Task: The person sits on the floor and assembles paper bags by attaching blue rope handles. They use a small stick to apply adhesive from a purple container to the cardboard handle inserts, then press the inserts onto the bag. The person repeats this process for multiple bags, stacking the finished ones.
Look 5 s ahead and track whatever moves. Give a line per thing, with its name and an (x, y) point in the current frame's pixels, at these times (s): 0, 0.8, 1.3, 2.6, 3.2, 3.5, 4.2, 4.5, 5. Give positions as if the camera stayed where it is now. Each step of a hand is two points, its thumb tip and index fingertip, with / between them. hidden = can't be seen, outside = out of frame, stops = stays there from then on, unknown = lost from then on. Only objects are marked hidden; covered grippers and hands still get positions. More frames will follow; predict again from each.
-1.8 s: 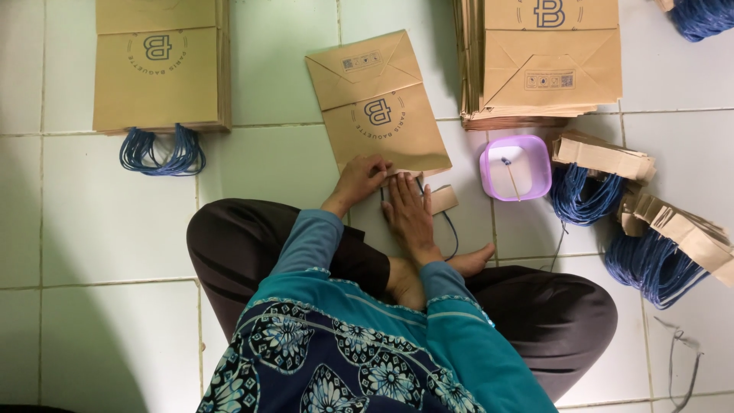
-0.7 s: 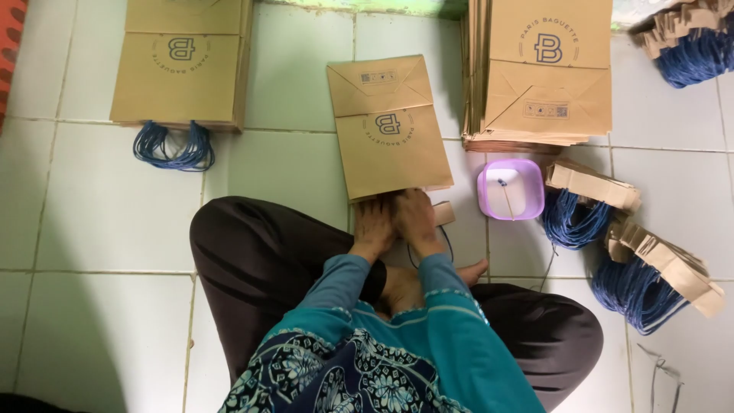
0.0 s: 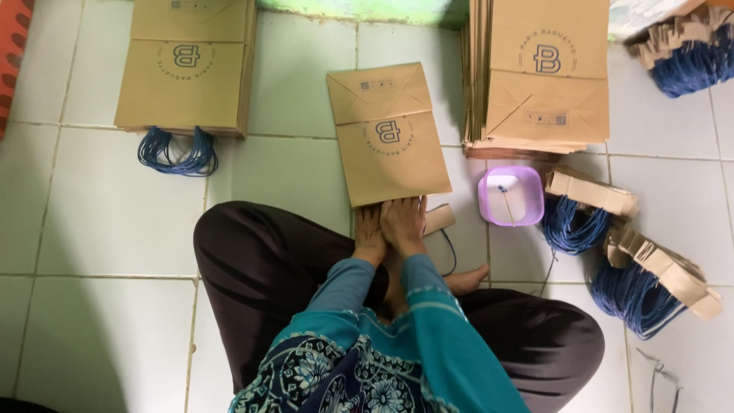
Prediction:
blue rope handle with cardboard insert: (439, 223) (439, 223) (439, 223) (439, 223) (439, 223) (439, 223) (439, 223) (436, 228) (481, 236)
left hand: (384, 225)/(384, 208) (394, 221)/(385, 205) (390, 223)/(384, 209) (393, 232)/(386, 213) (390, 229)/(386, 216) (393, 230)/(388, 212) (398, 231)/(389, 211) (402, 226)/(391, 208) (407, 235)/(398, 230)
right hand: (385, 201)/(396, 199) (400, 199)/(410, 190) (398, 201)/(408, 187) (383, 200)/(390, 192) (380, 209)/(388, 201) (390, 203)/(403, 189) (397, 198)/(405, 185) (427, 223)/(425, 218) (502, 248)/(502, 239)

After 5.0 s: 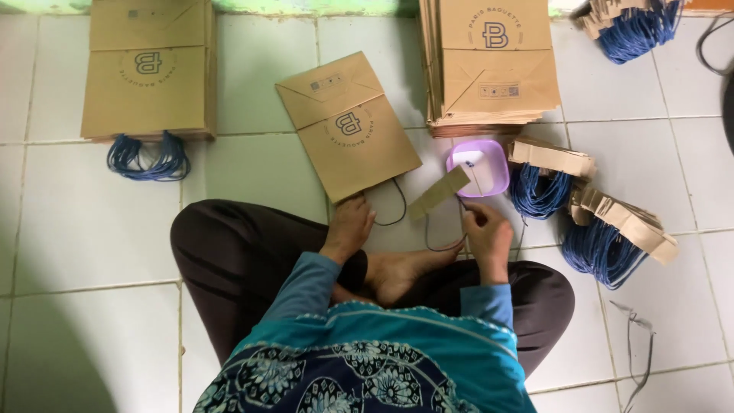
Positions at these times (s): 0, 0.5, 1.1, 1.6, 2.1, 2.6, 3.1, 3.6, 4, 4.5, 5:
blue rope handle with cardboard insert: (442, 200) (391, 208) (381, 207) stops
small glue stick: (475, 178) (475, 178) (473, 169) (463, 179) (480, 167) (423, 201) (391, 212) (387, 212) (426, 197) (414, 201) (387, 214)
left hand: (378, 212)/(370, 210) (388, 206)/(417, 205) (390, 210)/(407, 203) (395, 214)/(405, 201) (396, 215)/(405, 202) (398, 217)/(413, 205) (399, 213)/(410, 209) (400, 215)/(412, 211) (401, 216)/(415, 205) (400, 219)/(413, 210) (397, 217)/(409, 204)
right hand: (468, 214)/(468, 205) (430, 223)/(426, 215) (477, 184)/(478, 181) (469, 189)/(470, 187) (487, 188)/(486, 183) (435, 219)/(434, 214) (405, 224)/(403, 217) (398, 227)/(394, 223) (435, 218)/(434, 214) (426, 221)/(426, 215) (404, 230)/(401, 222)

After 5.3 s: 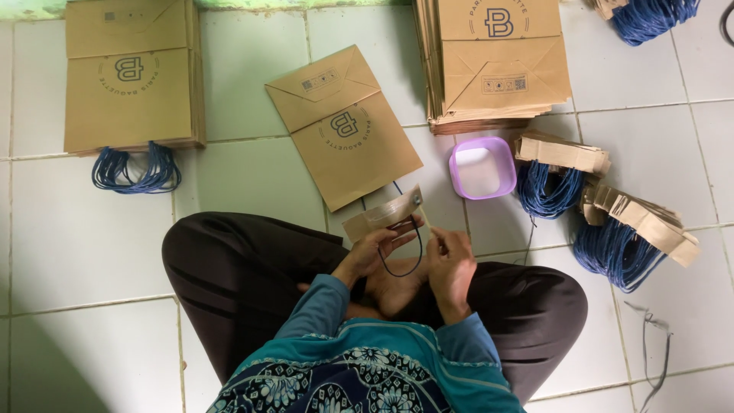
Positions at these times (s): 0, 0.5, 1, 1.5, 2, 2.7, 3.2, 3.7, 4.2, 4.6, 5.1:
small glue stick: (423, 215) (426, 217) (429, 213) (421, 212) (414, 215) (403, 222) (420, 218) (417, 221) (414, 222) (411, 224) (395, 233)
right hand: (435, 237)/(432, 229) (437, 235)/(435, 230) (440, 236)/(438, 229) (435, 233)/(432, 227) (428, 232)/(428, 225) (417, 240)/(412, 232) (435, 237)/(432, 231) (433, 239)/(430, 232) (427, 239)/(425, 234) (428, 241)/(425, 233) (409, 244)/(403, 242)

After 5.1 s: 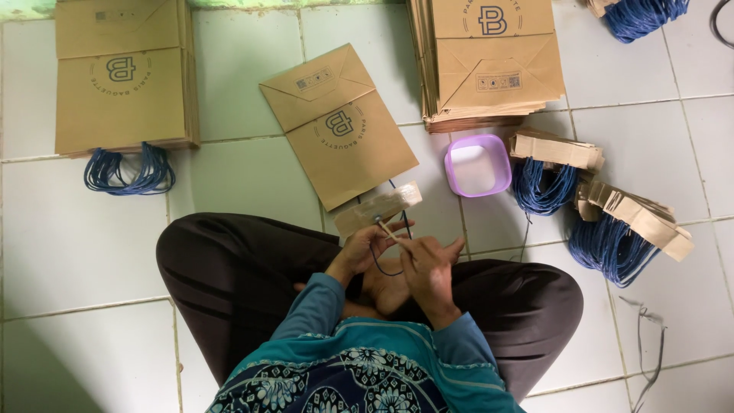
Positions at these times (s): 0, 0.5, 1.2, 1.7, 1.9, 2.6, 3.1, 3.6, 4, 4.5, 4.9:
small glue stick: (389, 231) (480, 180) (465, 187) (400, 229) (367, 234) (385, 227) (381, 224) (378, 227) (368, 235) stops
right hand: (403, 242)/(396, 239) (488, 194)/(489, 190) (472, 192)/(471, 189) (416, 243)/(415, 236) (387, 250)/(383, 241) (399, 241)/(396, 236) (386, 241)/(386, 234) (379, 247)/(379, 241) (393, 243)/(393, 236) (393, 241)/(388, 237) (399, 238)/(397, 233)

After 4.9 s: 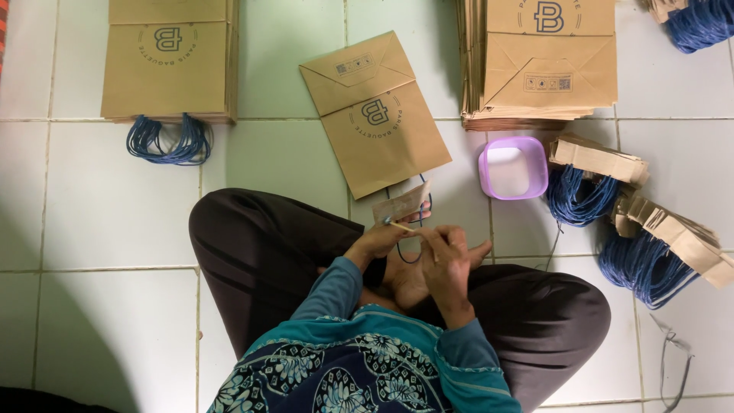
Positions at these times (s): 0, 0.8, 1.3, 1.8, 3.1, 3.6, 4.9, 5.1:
blue rope handle with cardboard insert: (403, 209) (409, 208) (409, 209) (410, 207) (484, 181) (408, 191) (400, 203) (400, 204)
small glue stick: (400, 226) (423, 214) (426, 212) (434, 211) (517, 191) stops
left hand: (413, 229)/(423, 203) (413, 236)/(432, 201) (413, 237)/(433, 208) (413, 234)/(418, 223) (394, 180)/(394, 165) (394, 173)/(394, 169) (376, 195)/(390, 181) (376, 200)/(390, 182)
right hand: (427, 233)/(426, 228) (438, 229)/(435, 227) (436, 225)/(435, 222) (446, 228)/(446, 224) (502, 201)/(506, 200) (436, 205)/(439, 204) (421, 193)/(424, 190) (419, 194)/(421, 192)

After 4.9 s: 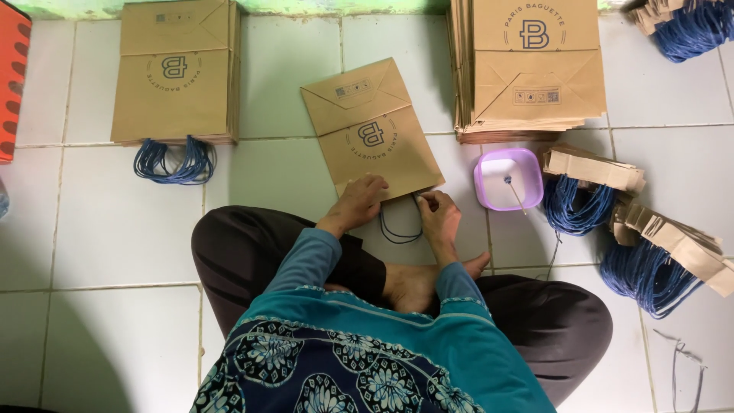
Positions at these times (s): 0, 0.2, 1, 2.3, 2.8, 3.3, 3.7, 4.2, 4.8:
brown paper bag: (372, 131) (371, 131) (370, 132) (390, 152) (390, 150) stops
blue rope handle with cardboard insert: (399, 209) (398, 210) (398, 208) (395, 186) (395, 185) (397, 185) (394, 222) (395, 224) (395, 181)
left hand: (375, 201)/(388, 187) (375, 206)/(389, 188) (371, 201)/(380, 185) (367, 188)/(373, 181) (366, 185)/(369, 182) (367, 193)/(374, 182) (366, 209)/(381, 188) (368, 211)/(381, 190) (362, 186)/(367, 181)
right hand: (420, 199)/(422, 196) (417, 200)/(419, 197) (415, 195)/(416, 193) (420, 192)/(418, 194) (418, 189)/(416, 191) (419, 191)/(416, 189) (419, 202)/(406, 193) (422, 207)/(409, 196) (417, 189)/(420, 187)

